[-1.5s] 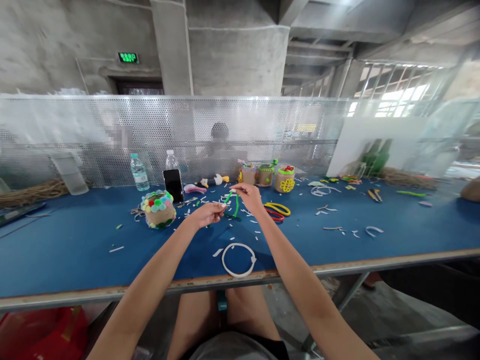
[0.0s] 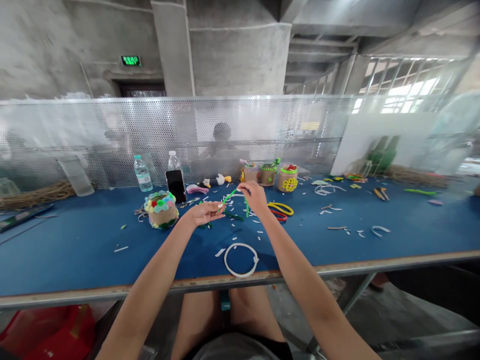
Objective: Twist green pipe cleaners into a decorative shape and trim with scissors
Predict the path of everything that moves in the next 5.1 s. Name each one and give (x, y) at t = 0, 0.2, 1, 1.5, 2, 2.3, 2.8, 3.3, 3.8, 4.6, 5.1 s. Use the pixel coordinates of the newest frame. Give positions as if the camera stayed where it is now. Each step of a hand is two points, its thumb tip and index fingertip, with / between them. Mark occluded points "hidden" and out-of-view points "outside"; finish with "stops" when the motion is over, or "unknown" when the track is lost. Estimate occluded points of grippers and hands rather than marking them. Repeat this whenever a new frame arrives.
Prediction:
green pipe cleaners: (236, 191) (236, 191) (238, 192) (238, 191) (235, 196) (231, 194) (233, 193) (238, 190) (242, 186) (241, 183) (241, 180)
left hand: (220, 200)/(224, 201) (221, 199)/(223, 199) (225, 199)/(227, 200) (226, 206)/(230, 207) (226, 206)/(226, 205) (222, 202)/(222, 200) (238, 211)/(239, 212) (236, 209)/(236, 208) (231, 205)/(229, 201) (230, 202)/(229, 199) (229, 201)/(231, 203)

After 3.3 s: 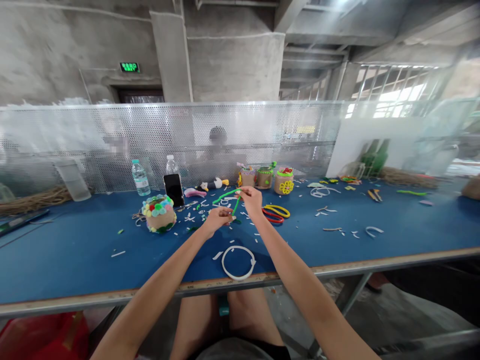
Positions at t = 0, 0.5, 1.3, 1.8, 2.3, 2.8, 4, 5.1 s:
green pipe cleaners: (235, 193) (239, 189) (238, 186) (238, 183) stops
left hand: (233, 212)/(234, 211) (228, 208)/(227, 204) (227, 205)/(226, 203) (226, 204)/(229, 206) (229, 206)/(229, 205) (232, 207)/(232, 206) (232, 208)/(234, 209) (226, 205)/(228, 205)
right hand: (238, 187)/(237, 187) (232, 194)/(230, 194) stops

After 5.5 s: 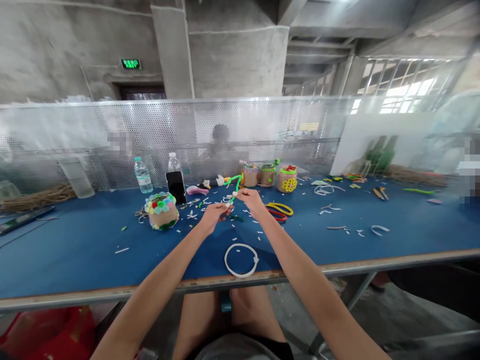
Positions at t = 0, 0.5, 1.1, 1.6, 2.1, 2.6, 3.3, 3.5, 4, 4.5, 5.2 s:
green pipe cleaners: (239, 180) (239, 179) (241, 179) (237, 180) (231, 187) (229, 195) (230, 195) (231, 199) (237, 194) stops
right hand: (235, 190)/(234, 190) (235, 191)/(234, 191) (236, 189)/(234, 190) (237, 192)/(238, 189) (233, 197)/(233, 195) (228, 200)/(227, 201) (230, 196)/(229, 196) (230, 195)/(229, 195) (229, 199)/(227, 200) (238, 189)/(235, 190) (246, 186)/(243, 187)

